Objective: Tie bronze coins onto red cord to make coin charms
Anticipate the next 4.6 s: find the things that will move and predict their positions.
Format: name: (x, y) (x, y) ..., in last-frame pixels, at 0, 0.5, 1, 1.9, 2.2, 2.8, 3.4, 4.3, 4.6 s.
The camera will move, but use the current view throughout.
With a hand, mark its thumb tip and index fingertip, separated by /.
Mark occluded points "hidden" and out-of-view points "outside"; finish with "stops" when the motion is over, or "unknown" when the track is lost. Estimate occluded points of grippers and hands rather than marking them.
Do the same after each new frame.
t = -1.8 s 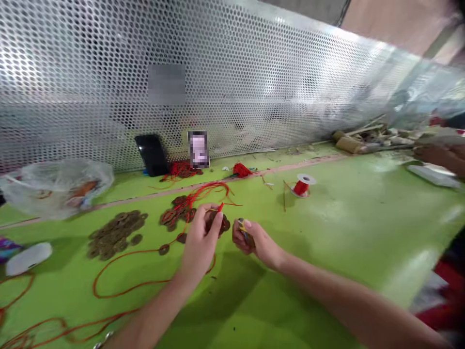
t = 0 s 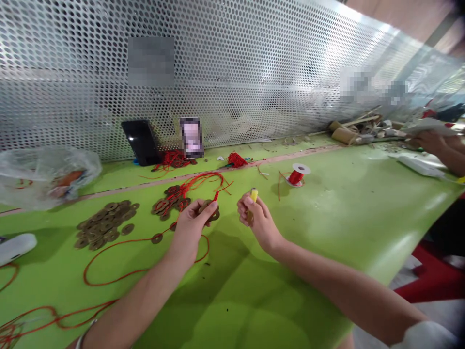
yellow lighter: (252, 202) (237, 216) (237, 215) (237, 217) (236, 216) (237, 216) (237, 215) stops
bronze coin charm with red cord: (211, 211) (219, 217) (223, 219) stops
left hand: (220, 204)/(210, 212) (229, 209)/(217, 219) (234, 214)/(222, 222) stops
right hand: (243, 198)/(245, 206) (233, 204)/(237, 222) (233, 206)/(238, 221) stops

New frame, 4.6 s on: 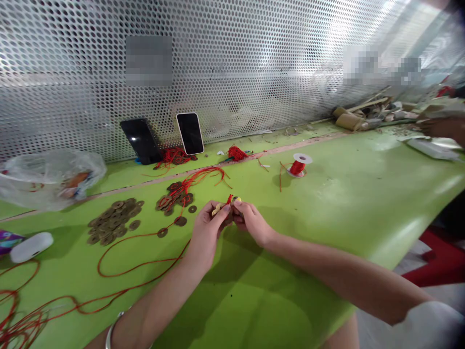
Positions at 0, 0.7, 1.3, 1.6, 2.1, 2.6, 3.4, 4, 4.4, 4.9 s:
yellow lighter: (237, 205) (240, 201) (239, 201) (238, 201) (234, 204) (233, 205) (247, 204) stops
bronze coin charm with red cord: (225, 212) (196, 207) (198, 212) (198, 206) (190, 196) (200, 211) (214, 206) (215, 207) (213, 205) (210, 204)
left hand: (234, 207)/(226, 214) (205, 210)/(202, 212) (197, 212)/(197, 218) (193, 207)/(196, 211) (187, 195)/(187, 199) (197, 210)/(197, 215) (227, 203)/(221, 205) (226, 203)/(220, 206) (225, 201)/(219, 204) (222, 199)/(214, 204)
right hand: (231, 201)/(236, 213) (233, 215)/(232, 210) (232, 212)/(237, 208) (232, 212)/(237, 209) (231, 213)/(231, 206) (231, 213)/(227, 207) (232, 204)/(227, 196) (231, 201)/(234, 201) (241, 189)/(242, 190) (250, 175)/(250, 179)

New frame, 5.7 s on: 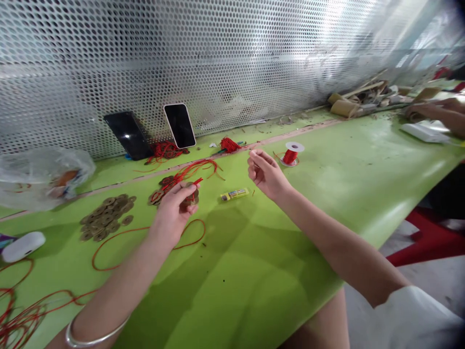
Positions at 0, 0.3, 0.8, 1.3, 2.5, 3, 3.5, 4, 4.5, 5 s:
yellow lighter: (234, 194) (234, 194) (234, 194) (232, 195) (223, 201) (225, 198) stops
bronze coin charm with red cord: (189, 195) (200, 199) (200, 199) (191, 195) (185, 190) (187, 191) (182, 188) (183, 188) (184, 189) (187, 191)
left hand: (200, 189)/(192, 191) (212, 193)/(201, 200) (211, 193)/(202, 200) (203, 188)/(194, 193) (196, 183)/(192, 189) (199, 185)/(194, 192) (193, 182)/(190, 188) (194, 183)/(190, 188) (195, 183)/(191, 188) (197, 185)/(194, 192)
right hand: (249, 152)/(253, 156) (228, 178)/(225, 176) (221, 193)/(222, 194) (231, 197)/(225, 191) (221, 188)/(224, 205) (222, 191)/(227, 206) (225, 193)/(227, 204) (225, 194)/(227, 204) (224, 195)/(227, 206) (226, 191)/(227, 204)

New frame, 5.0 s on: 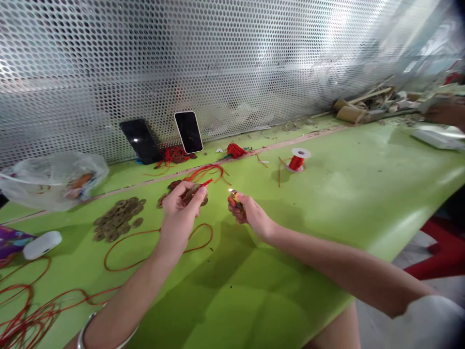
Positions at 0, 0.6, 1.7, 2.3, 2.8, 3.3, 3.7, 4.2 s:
yellow lighter: (237, 202) (237, 200) (243, 204) (243, 207) (242, 205) (246, 202) (245, 202) (245, 195)
bronze coin charm with red cord: (197, 195) (198, 195) (196, 198) (195, 200) (195, 200) (201, 208) (203, 210) (206, 207)
left hand: (207, 189)/(203, 196) (209, 189)/(204, 197) (205, 191)/(201, 200) (201, 195)/(201, 197) (203, 195)/(202, 201) (205, 207)/(204, 211) (205, 209)/(204, 212) (218, 205)/(213, 210)
right hand: (234, 196)/(235, 209) (233, 195)/(235, 208) (242, 214)/(251, 211) (245, 219)/(250, 213) (244, 218)/(250, 213) (244, 212)/(252, 209) (245, 212)/(254, 208) (244, 205)/(248, 203)

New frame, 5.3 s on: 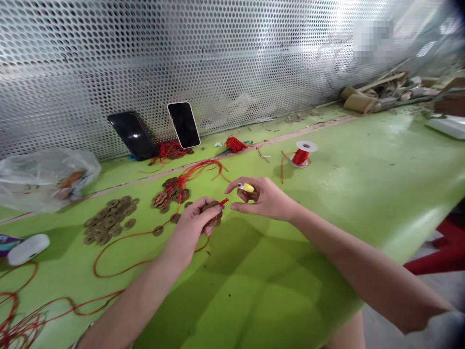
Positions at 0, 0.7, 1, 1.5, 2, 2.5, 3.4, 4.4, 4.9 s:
yellow lighter: (247, 188) (249, 185) (248, 185) (247, 190) (239, 194) (242, 190) (257, 169) (267, 164) (240, 215)
bronze coin charm with red cord: (213, 211) (219, 210) (221, 208) (221, 214) (217, 209) (220, 205) hidden (202, 194) (202, 194)
short red cord scrap: (246, 220) (246, 220) (246, 220) (246, 220) (246, 220) (246, 220) (246, 220) (194, 235) (203, 241)
left hand: (226, 207)/(217, 215) (228, 207)/(226, 212) (223, 205)/(222, 209) (222, 209)/(220, 213) (220, 208)/(218, 210) (216, 204)/(216, 202) (233, 195)/(230, 180) (197, 224)/(192, 211) (209, 233)/(207, 220)
right hand: (230, 210)/(226, 197) (230, 198)/(232, 198) (230, 197)/(230, 198) (228, 208)/(232, 204) (221, 211)/(225, 209) (224, 204)/(228, 203) (243, 177)/(249, 183) (250, 173)/(253, 172) (221, 231)/(223, 231)

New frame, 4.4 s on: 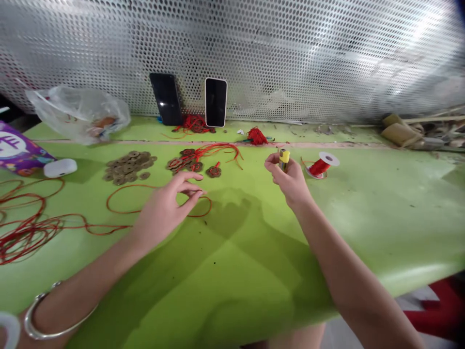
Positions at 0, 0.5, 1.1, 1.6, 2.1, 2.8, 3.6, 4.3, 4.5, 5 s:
yellow lighter: (284, 160) (243, 198) (246, 183) (254, 175) (255, 172) (256, 172) (253, 178) (258, 165) (253, 167) (253, 175)
short red cord scrap: (203, 195) (212, 203) (200, 179) (226, 112) (230, 119) (237, 127) (236, 124) stops
left hand: (202, 193)/(201, 180) (211, 204)/(212, 193) (198, 177)/(197, 177) (218, 118)/(219, 118) (220, 125)/(221, 127) (228, 131)/(227, 134) stops
right hand: (265, 164)/(268, 164) (222, 206)/(223, 207) (237, 178)/(235, 192) (253, 163)/(252, 181) (253, 164)/(251, 179) (253, 161)/(253, 177) (247, 163)/(246, 183) (261, 165)/(256, 170) (254, 163)/(250, 169) (256, 160)/(254, 188)

